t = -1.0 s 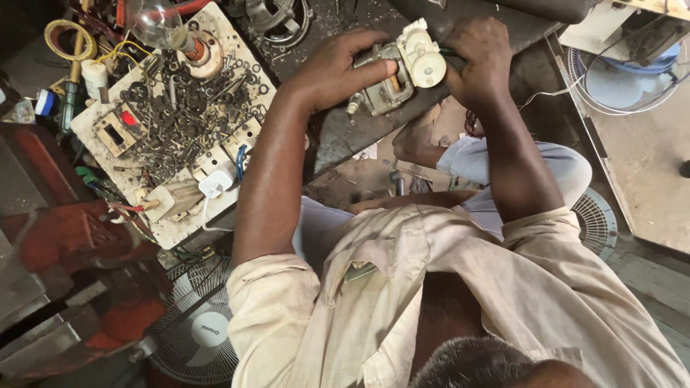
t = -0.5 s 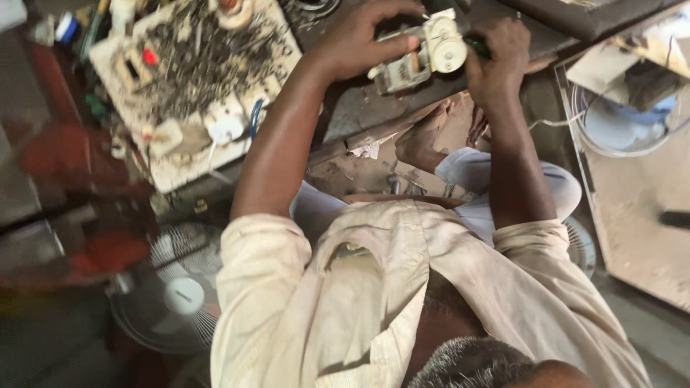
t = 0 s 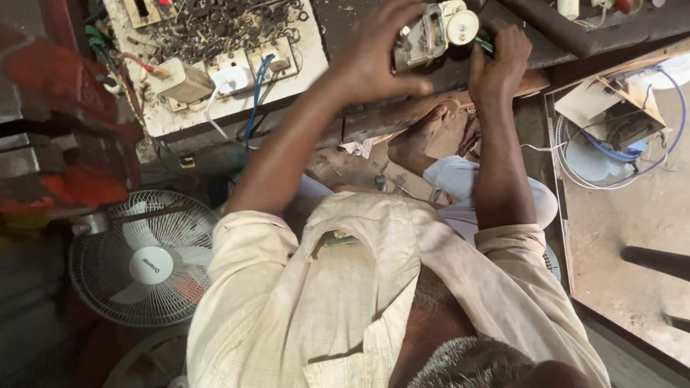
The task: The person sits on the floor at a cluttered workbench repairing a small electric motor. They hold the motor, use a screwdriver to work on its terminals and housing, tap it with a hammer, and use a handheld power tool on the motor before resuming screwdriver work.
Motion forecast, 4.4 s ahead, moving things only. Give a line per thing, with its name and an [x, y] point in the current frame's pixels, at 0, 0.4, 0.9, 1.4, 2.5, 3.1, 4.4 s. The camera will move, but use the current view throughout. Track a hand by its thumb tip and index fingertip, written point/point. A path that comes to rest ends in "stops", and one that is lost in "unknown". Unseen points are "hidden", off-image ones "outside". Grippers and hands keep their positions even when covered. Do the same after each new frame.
small metal motor with white gearbox: [431, 34] [432, 40] [434, 41] [433, 51] [432, 62] stops
green-handled screwdriver: [482, 43] [525, 64] [474, 139] [475, 131] [451, 114] stops
left hand: [420, 75]/[415, 8] [412, 72]/[425, 10] [442, 91]/[401, 9] [427, 87]/[409, 8] [419, 94]/[403, 20] [422, 92]/[407, 24] [422, 93]/[406, 25]
right hand: [475, 37]/[488, 7] [527, 65]/[539, 54] [470, 145]/[479, 135] [471, 139]/[482, 127] [450, 122]/[458, 112] [454, 119]/[461, 109] [448, 117]/[462, 110]

